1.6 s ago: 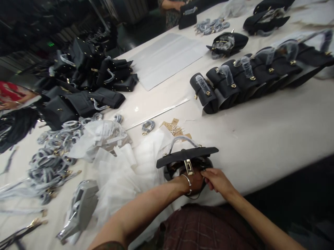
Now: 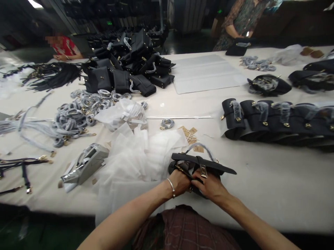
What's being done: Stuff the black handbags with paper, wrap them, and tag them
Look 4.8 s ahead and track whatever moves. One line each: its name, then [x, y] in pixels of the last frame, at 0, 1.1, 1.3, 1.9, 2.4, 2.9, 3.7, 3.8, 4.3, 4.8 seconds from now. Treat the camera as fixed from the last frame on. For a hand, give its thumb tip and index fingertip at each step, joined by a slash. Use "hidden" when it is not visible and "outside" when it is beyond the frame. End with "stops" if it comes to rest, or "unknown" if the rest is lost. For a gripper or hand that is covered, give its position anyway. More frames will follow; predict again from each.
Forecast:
black handbag with gold clasp: [197, 175] [198, 174] [202, 178] [199, 191] [197, 179] [191, 183] [191, 182] [192, 184] [197, 187] [196, 186]
crumpled stuffing paper: [186, 169] [195, 170] [200, 171] [196, 176] [196, 178] [191, 170] [191, 170] [191, 170] hidden hidden
coiled plastic-wrapped strap: [167, 124] [167, 124] [167, 124] [167, 124] [167, 124] [167, 124] [188, 165] [187, 174] [187, 171] hidden
left hand: [192, 182]/[194, 177] [191, 177]/[188, 176] [195, 182]/[192, 178] [205, 221]/[205, 191] [204, 201]/[196, 186] [201, 197]/[198, 193] [197, 195]/[197, 196] [198, 198]/[197, 199] [196, 193]/[190, 178] [192, 181]/[188, 178]
right hand: [194, 183]/[192, 179] [204, 183]/[201, 180] [211, 183]/[207, 175] [218, 167]/[218, 165] [193, 150]/[192, 148] [170, 129]/[165, 126] [195, 162]/[193, 167] [193, 172]/[194, 178] [193, 173]/[191, 169] [191, 162]/[188, 164]

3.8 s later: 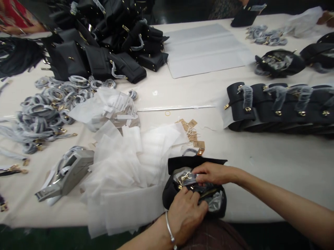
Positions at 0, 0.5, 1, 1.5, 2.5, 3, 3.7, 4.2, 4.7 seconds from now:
black handbag with gold clasp: [195, 190] [200, 191] [200, 191] [200, 191] [199, 191] [201, 187] [198, 197] [200, 192] [201, 185]
coiled plastic-wrapped strap: [189, 179] [188, 171] hidden hidden hidden hidden hidden hidden hidden
white foam wrapping sheet: hidden hidden [135, 207] [135, 207] [135, 207] [135, 207] [132, 214] [134, 212] [190, 220]
left hand: [203, 208]/[202, 208] [199, 198]/[192, 180] [195, 184]/[189, 180] [193, 183]/[191, 177] [194, 207]/[202, 193] [134, 163]/[137, 160] [130, 197]/[131, 190] [127, 196]/[129, 197] [167, 201]/[171, 195]
right hand: [197, 179]/[197, 185] [195, 174]/[192, 169] [193, 164]/[190, 165] [203, 184]/[198, 176] [207, 191]/[204, 186] [206, 196]/[206, 188] [205, 196]/[205, 188] [214, 179]/[211, 171] [213, 173]/[211, 167]

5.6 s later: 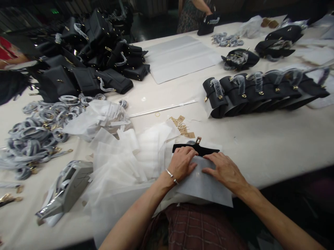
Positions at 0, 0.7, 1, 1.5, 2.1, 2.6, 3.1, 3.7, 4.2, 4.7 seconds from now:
black handbag with gold clasp: [197, 169] [194, 170] [194, 170] [194, 171] [193, 169] [193, 175] [194, 178] stops
white foam wrapping sheet: [202, 182] [197, 177] [197, 177] [198, 179] [201, 178] [198, 181] [195, 186] [196, 187] stops
left hand: [196, 164]/[197, 157] [194, 182]/[196, 179] [194, 184]/[197, 180] [198, 184]/[195, 179] [206, 203]/[200, 176] [205, 198]/[201, 176] [199, 197]/[198, 183] [191, 188]/[195, 185] [191, 188]/[197, 184] [192, 189]/[198, 184]
right hand: [203, 168]/[203, 158] [200, 177]/[197, 174] [198, 175]/[197, 175] [200, 173]/[200, 176] [198, 139]/[200, 136] [194, 161]/[194, 163] [202, 179]/[195, 176] [199, 181]/[195, 181] [199, 180]/[195, 180] [198, 177]/[195, 180]

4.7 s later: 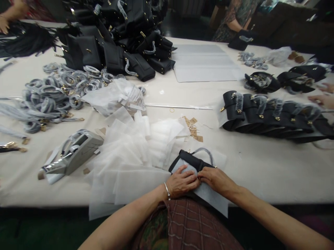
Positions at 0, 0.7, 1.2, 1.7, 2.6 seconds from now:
left hand: [193, 185]/[200, 182] [195, 185]/[200, 182] [193, 186]/[200, 184] [197, 192]/[199, 174] [189, 163]/[187, 157]
right hand: [201, 176]/[197, 178] [201, 179]/[199, 180] [201, 178]/[199, 181] [202, 175]/[203, 176] [218, 178]/[217, 171]

